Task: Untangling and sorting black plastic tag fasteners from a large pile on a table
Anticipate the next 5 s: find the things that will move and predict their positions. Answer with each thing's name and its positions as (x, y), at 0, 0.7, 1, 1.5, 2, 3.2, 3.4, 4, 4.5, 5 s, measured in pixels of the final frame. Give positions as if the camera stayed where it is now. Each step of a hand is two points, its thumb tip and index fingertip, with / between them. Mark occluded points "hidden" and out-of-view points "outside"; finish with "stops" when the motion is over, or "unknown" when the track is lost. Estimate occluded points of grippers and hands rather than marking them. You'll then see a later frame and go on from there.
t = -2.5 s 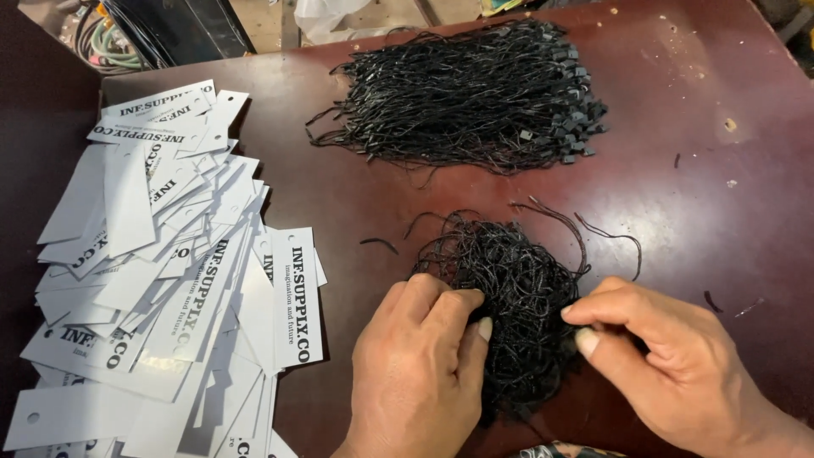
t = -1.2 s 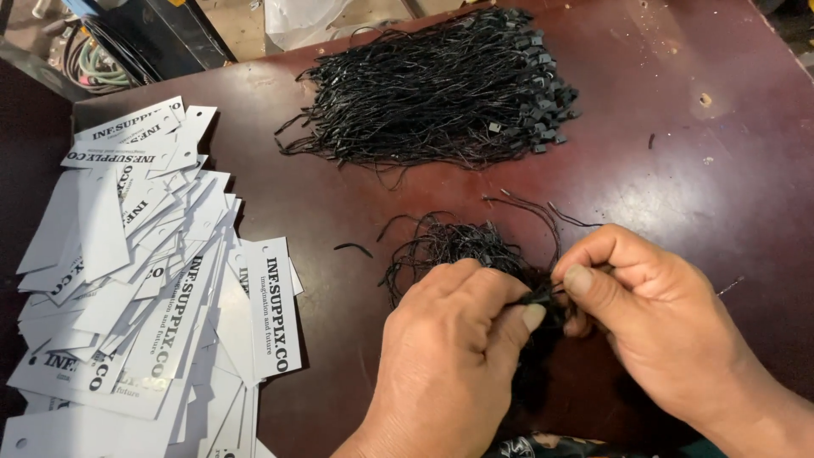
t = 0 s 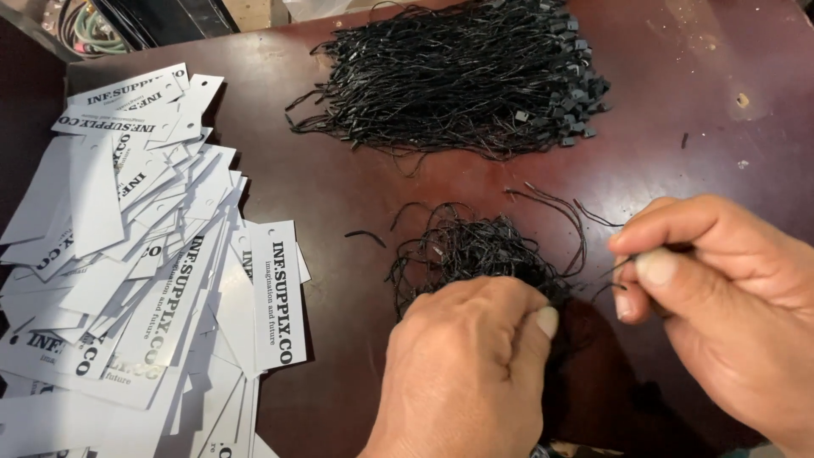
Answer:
black string tag fastener: (600, 291) (580, 275) (617, 282) (644, 217) (624, 210) (601, 282) (617, 262) (552, 229) (520, 201) (594, 239)
left hand: (543, 322)/(537, 335) (558, 298)/(562, 301) (595, 309)/(571, 240) (500, 258)/(498, 259) (470, 231)/(492, 236) (646, 342)/(597, 195) (577, 296)/(580, 317) (416, 230)/(426, 255) (362, 201)/(366, 255) (632, 247)/(581, 116)
right hand: (643, 266)/(622, 246) (609, 277)/(601, 252) (662, 254)/(645, 253) (792, 186)/(765, 187) (736, 203)/(743, 193) (641, 268)/(629, 256) (687, 228)/(675, 226) (686, 200)/(674, 206) (677, 184)/(671, 190) (624, 220)/(617, 223)

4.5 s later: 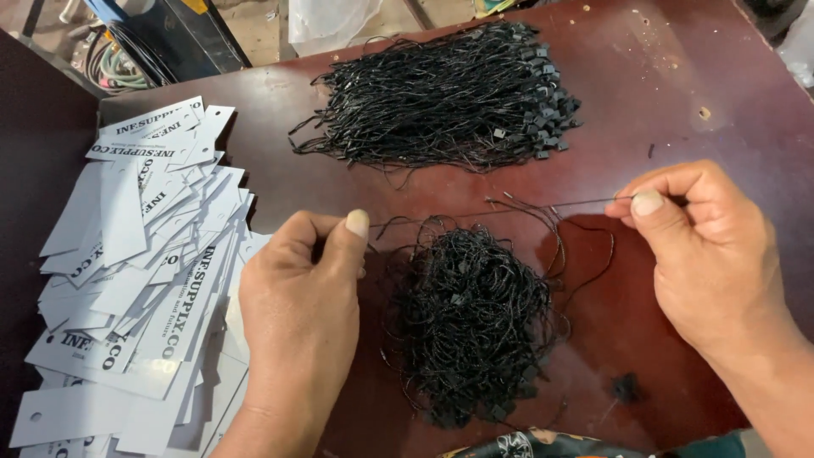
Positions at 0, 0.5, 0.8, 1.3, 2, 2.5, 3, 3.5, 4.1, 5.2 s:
black string tag fastener: (496, 212) (558, 244) (550, 231) (506, 250) (504, 259) (500, 257) (501, 258) (498, 258) (501, 254) (456, 112)
left hand: (355, 216)/(359, 263) (578, 247)/(532, 138) (471, 258)/(481, 271) (390, 291)/(388, 299) (379, 298)/(373, 307) (378, 305)/(389, 294) (378, 300)/(378, 307) (365, 292)/(359, 309) (365, 300)/(367, 309) (333, 127)/(331, 137)
right hand: (640, 195)/(636, 200) (583, 227)/(577, 229) (617, 219)/(617, 224) (624, 211)/(621, 217) (628, 212)/(627, 219) (622, 215)/(616, 224) (624, 209)/(619, 219) (624, 212)/(620, 221) (640, 219)/(633, 214) (585, 82)/(589, 86)

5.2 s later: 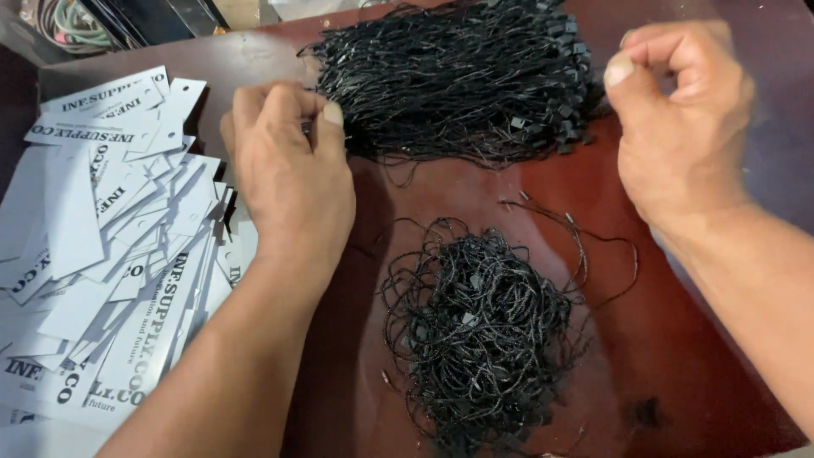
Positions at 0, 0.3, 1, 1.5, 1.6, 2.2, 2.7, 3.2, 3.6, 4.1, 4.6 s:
black string tag fastener: (471, 95) (466, 76) hidden hidden hidden hidden hidden hidden hidden hidden hidden
black string tag fastener: hidden hidden hidden hidden hidden (548, 331) (576, 282) (535, 271) (532, 253) (477, 244) (494, 171)
left hand: (325, 110)/(323, 121) (324, 90)/(327, 99) (322, 157)/(327, 124) (470, 304)/(468, 286) (466, 300)/(464, 284) (602, 385)/(564, 285) (611, 349)/(572, 224) (491, 292)/(488, 323) (460, 258)/(489, 296) (332, 248)/(356, 311) (343, 192)/(348, 225)
right hand: (621, 64)/(626, 69) (606, 50)/(611, 54) (660, 102)/(661, 80) (536, 396)/(546, 373) (517, 399)/(531, 374) (570, 335)/(559, 328) (597, 292)/(585, 258) (584, 252)/(577, 251) (607, 229)/(600, 229) (631, 218)/(626, 216) (643, 139)/(644, 139)

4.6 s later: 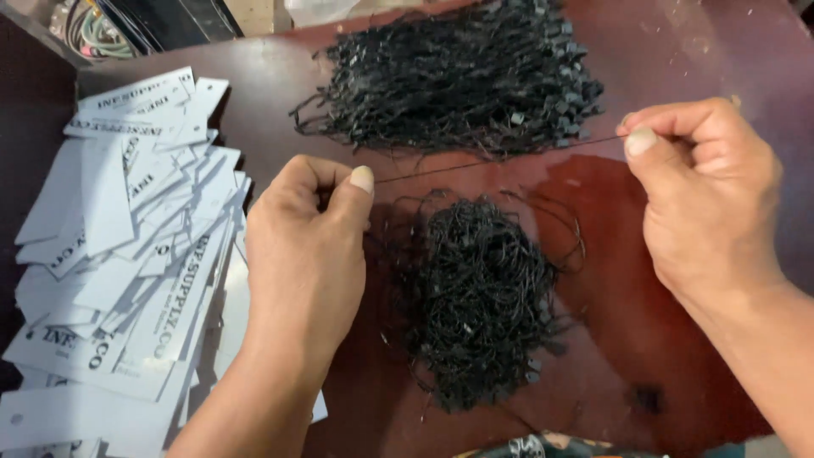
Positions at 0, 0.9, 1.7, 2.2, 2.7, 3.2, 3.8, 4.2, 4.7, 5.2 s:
black string tag fastener: (496, 159) (477, 90) hidden hidden hidden hidden hidden hidden hidden hidden
black string tag fastener: hidden hidden hidden (545, 314) (574, 289) (561, 293) (560, 294) (566, 283) (576, 282) (550, 285)
left hand: (356, 176)/(360, 207) (366, 103)/(365, 112) (501, 278)/(504, 273) (497, 276)/(502, 271) (577, 320)/(584, 267) (543, 294)/(539, 313) (526, 288)/(521, 309) (573, 300)/(551, 231) (558, 290)/(560, 306) (521, 288)/(514, 304)
right hand: (637, 131)/(638, 130) (588, 70)/(589, 66) (531, 346)/(537, 327) (578, 315)/(572, 308) (577, 285)/(577, 289) (564, 305)/(564, 282) (579, 302)/(562, 291) (583, 297)/(574, 286) (595, 281)/(587, 276) (575, 290)/(571, 279)

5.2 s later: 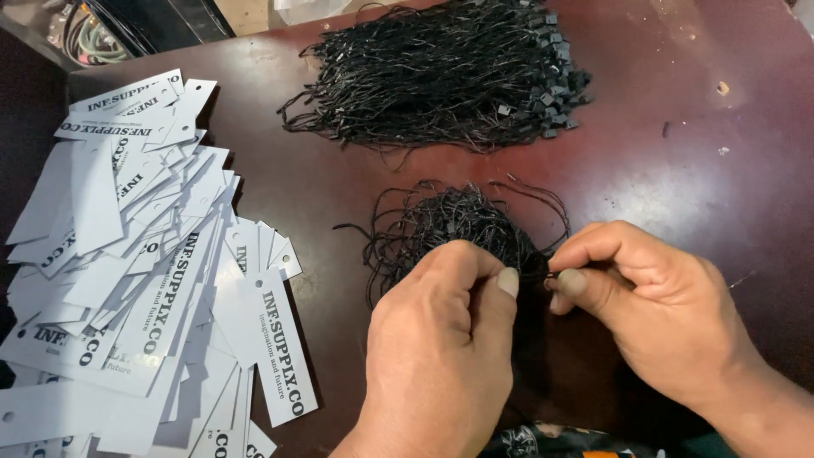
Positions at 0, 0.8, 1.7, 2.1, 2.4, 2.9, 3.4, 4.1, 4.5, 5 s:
black string tag fastener: (534, 275) (545, 261) (551, 242) (539, 242) (501, 243) (502, 237) (471, 227) (452, 67) (449, 67) hidden
left hand: (502, 278)/(496, 294) (517, 273)/(522, 290) (518, 306)/(543, 297) (505, 300)/(526, 239) (440, 274)/(441, 272) (400, 255)/(398, 290) (350, 243)/(361, 262) (323, 91)/(330, 100) (324, 94)/(332, 103) (302, 91)/(317, 77)
right hand: (561, 280)/(557, 269) (559, 260)/(545, 235) (597, 189)/(578, 200) (579, 213)/(570, 213) (577, 211)/(572, 212) (601, 205)/(595, 200) (591, 207)/(604, 196) (583, 38)/(578, 42) (568, 34)/(575, 30) (613, 66)/(610, 48)

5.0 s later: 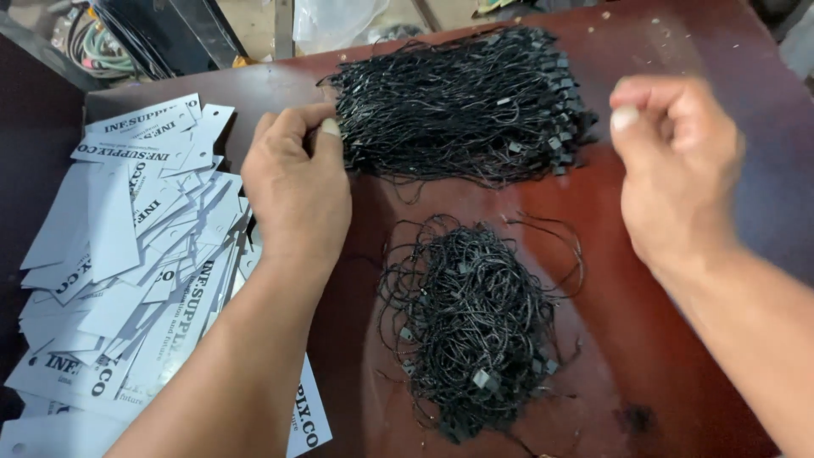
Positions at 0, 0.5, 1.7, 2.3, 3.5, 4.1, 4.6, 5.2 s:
black string tag fastener: hidden hidden (572, 323) (562, 311) (551, 307) (567, 302) (550, 318) (540, 277)
left hand: (322, 126)/(336, 112) (493, 333)/(506, 313) (582, 367)/(554, 293) (543, 306)/(542, 339) (547, 327)/(559, 278) (529, 332)/(555, 337) (537, 310)/(547, 342) (517, 298)/(522, 324)
right hand: (624, 113)/(622, 96) (554, 346)/(549, 334) (590, 316)/(589, 289) (564, 295)/(583, 281) (570, 298)/(547, 305) (612, 276)/(580, 283) (549, 321)/(540, 300) (568, 275)/(573, 264)

